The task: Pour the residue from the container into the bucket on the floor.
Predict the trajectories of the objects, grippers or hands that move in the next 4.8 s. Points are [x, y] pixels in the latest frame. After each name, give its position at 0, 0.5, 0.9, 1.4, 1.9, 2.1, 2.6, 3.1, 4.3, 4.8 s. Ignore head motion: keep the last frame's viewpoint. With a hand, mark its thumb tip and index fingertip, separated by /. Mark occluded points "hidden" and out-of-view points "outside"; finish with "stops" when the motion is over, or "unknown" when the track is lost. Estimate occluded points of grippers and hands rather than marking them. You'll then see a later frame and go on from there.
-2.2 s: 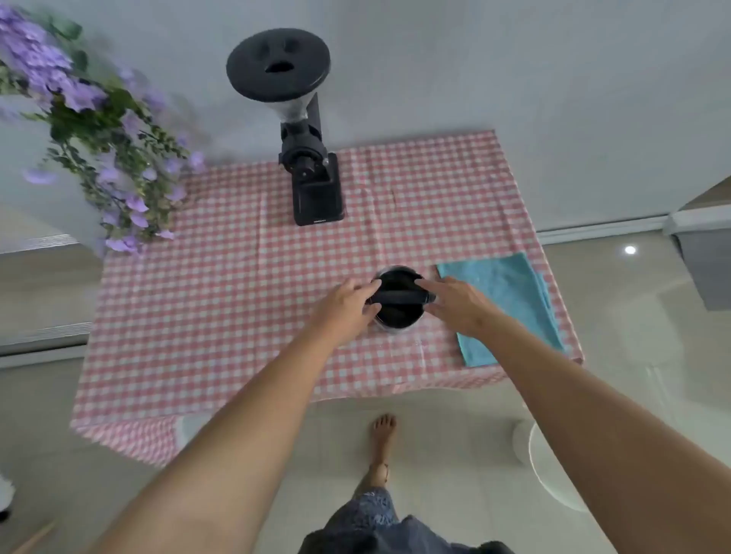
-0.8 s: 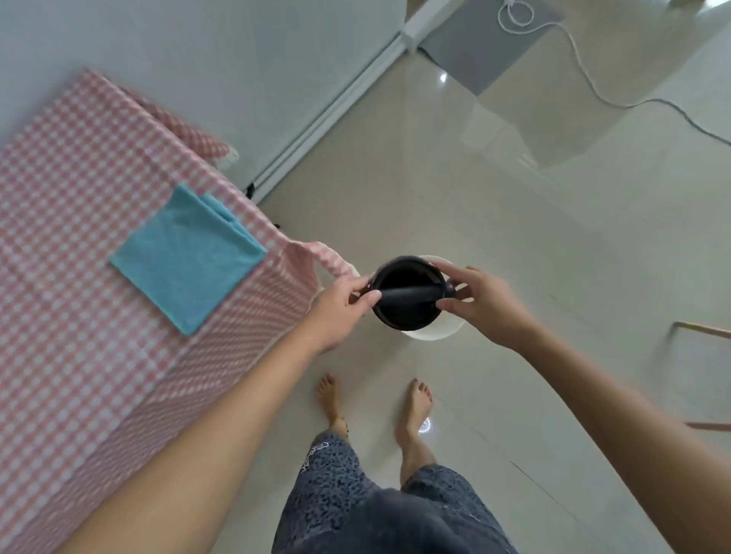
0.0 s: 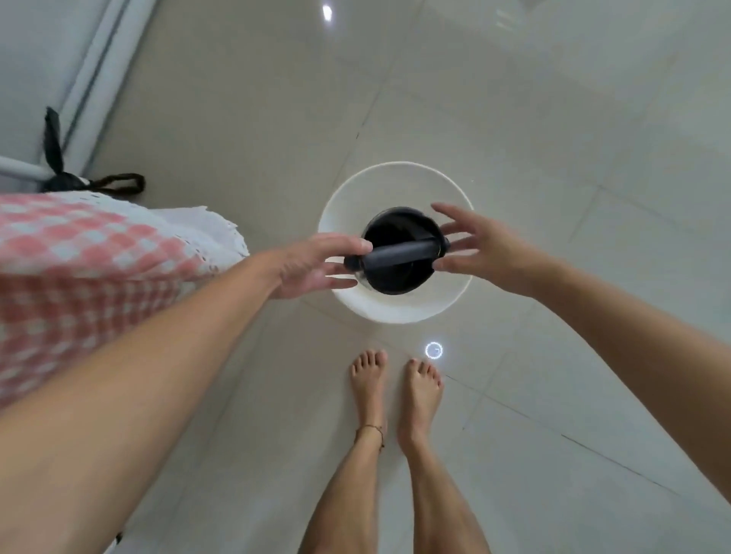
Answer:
black container with crossbar: [399, 251] [381, 246] [381, 230] [399, 226] [394, 224] [393, 224] [393, 223] [394, 221] hidden hidden
left hand: [368, 256]/[371, 255] [369, 264]/[358, 247] [383, 274]/[353, 211] [386, 269]/[365, 205] [378, 262]/[377, 206] [377, 261]/[374, 206] [376, 259]/[377, 204] [376, 253]/[378, 197] unknown
right hand: [433, 267]/[430, 212] [462, 286]/[465, 251] [461, 281]/[469, 244] [457, 286]/[475, 240] stops

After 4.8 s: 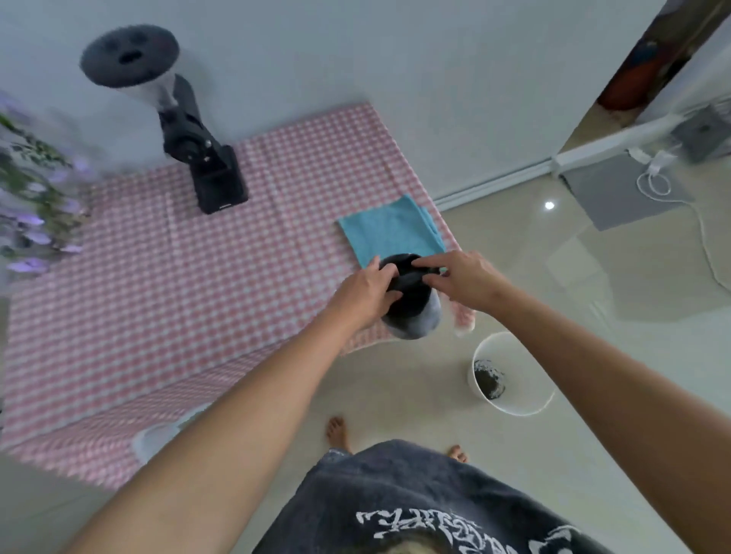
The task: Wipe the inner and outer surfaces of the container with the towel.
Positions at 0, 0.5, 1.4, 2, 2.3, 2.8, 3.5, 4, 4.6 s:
black container with crossbar: [410, 297] [269, 244] [252, 199] [242, 185] [234, 197] [238, 194] [206, 171] [229, 188] [229, 188]
teal towel: [392, 234] [392, 234] [401, 248] [256, 145] [253, 169] [275, 191] [240, 153] [266, 184] [280, 179]
left hand: [397, 292]/[389, 280] [245, 240]/[242, 234] [230, 195]/[228, 199] [231, 180]/[234, 191] [225, 189]/[236, 200] [218, 183]/[228, 209] [192, 159]/[213, 178] [213, 165]/[231, 193] [203, 164]/[226, 176]
right hand: [427, 277]/[412, 260] [387, 267]/[398, 245] [424, 236]/[431, 231] [245, 138]/[235, 122] [235, 163]/[232, 147] [239, 148]/[238, 171] [229, 177]/[226, 135] [220, 130]/[224, 154] [247, 158]/[235, 167]

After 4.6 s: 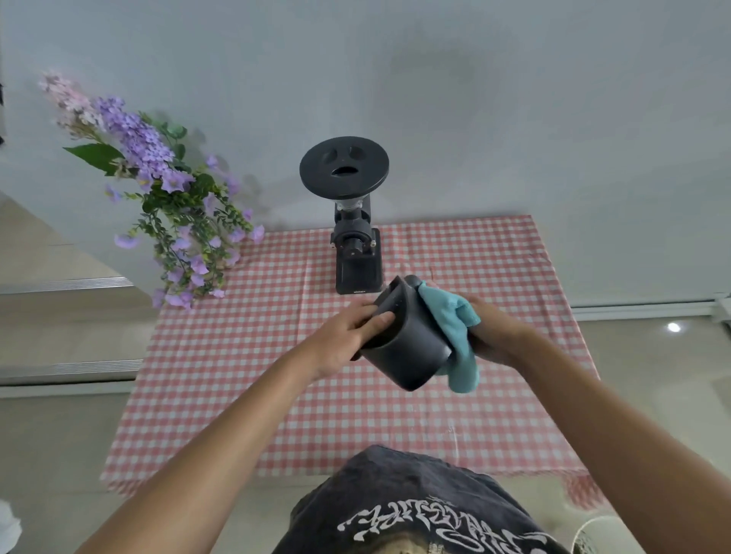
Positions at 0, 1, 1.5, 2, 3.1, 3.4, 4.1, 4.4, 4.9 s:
black container with crossbar: [404, 335] [373, 311] [375, 303] [369, 298] [360, 256] [358, 262] [365, 254] [361, 258] [370, 256]
teal towel: [456, 332] [408, 311] [419, 298] [421, 308] [395, 293] [403, 285] [405, 288] [401, 300] [407, 297]
left hand: [388, 306]/[402, 316] [372, 277]/[361, 280] [365, 272]/[380, 277] [350, 266]/[373, 274] [367, 242]/[355, 237] [325, 228]/[356, 237] [311, 224]/[350, 226] [318, 223]/[358, 230] [402, 264]/[364, 239]
right hand: [431, 306]/[419, 316] [405, 294]/[404, 266] [415, 272]/[396, 247] [406, 284]/[385, 281] [399, 282]/[406, 247] [407, 266]/[407, 231] [419, 260]/[417, 239] [408, 277]/[407, 246] [409, 290]/[415, 246]

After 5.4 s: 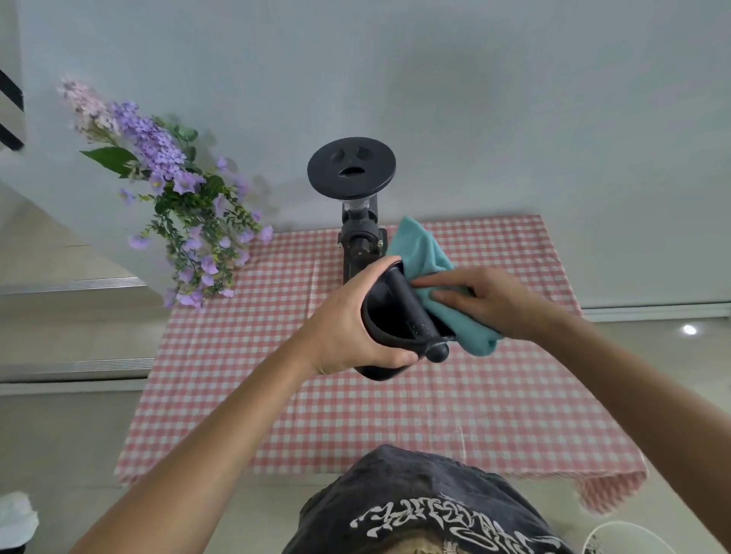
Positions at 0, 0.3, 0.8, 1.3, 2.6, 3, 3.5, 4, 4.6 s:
black container with crossbar: [396, 320] [386, 303] [398, 317] [405, 331] [447, 338] [457, 335] [472, 328] [470, 317] [463, 327]
teal towel: [440, 290] [449, 350] [459, 335] [448, 305] [504, 346] [512, 349] [532, 360] [530, 345] [566, 382]
left hand: [415, 356]/[403, 258] [402, 346]/[381, 254] [416, 361]/[394, 267] [425, 369]/[407, 274] [459, 371]/[419, 282] [482, 359]/[438, 291] [483, 345]/[458, 291] [488, 334]/[438, 278] [476, 342]/[434, 286]
right hand: [432, 293]/[409, 283] [419, 317]/[400, 317] [425, 313]/[405, 312] [430, 308]/[413, 304] [497, 320]/[478, 301] [507, 314]/[496, 293] [525, 322]/[502, 317] [521, 321]/[501, 305] [566, 391]/[554, 367]

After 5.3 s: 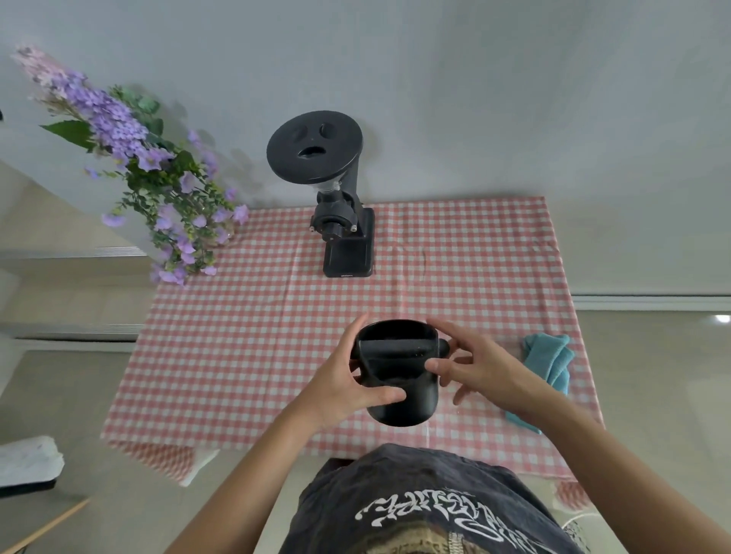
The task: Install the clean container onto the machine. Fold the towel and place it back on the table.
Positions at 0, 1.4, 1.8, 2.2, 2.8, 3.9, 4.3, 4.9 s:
black container with crossbar: [399, 370] [344, 296] stops
teal towel: [544, 371] [544, 371] [544, 371] [544, 371] [539, 384] [544, 366] [597, 408] [555, 404]
left hand: [402, 394]/[371, 318] [324, 314]/[325, 266] [323, 315]/[325, 268] [278, 369]/[280, 355] [350, 452]/[347, 443] [517, 324]/[519, 310] [565, 403]/[557, 324] [524, 368]/[501, 375]
right hand: [426, 363]/[425, 316] [358, 306]/[358, 267] [360, 311]/[355, 272] [469, 350]/[499, 315] [538, 400]/[547, 399] [583, 393]/[586, 396] [593, 368]/[572, 371] [624, 387]/[615, 384]

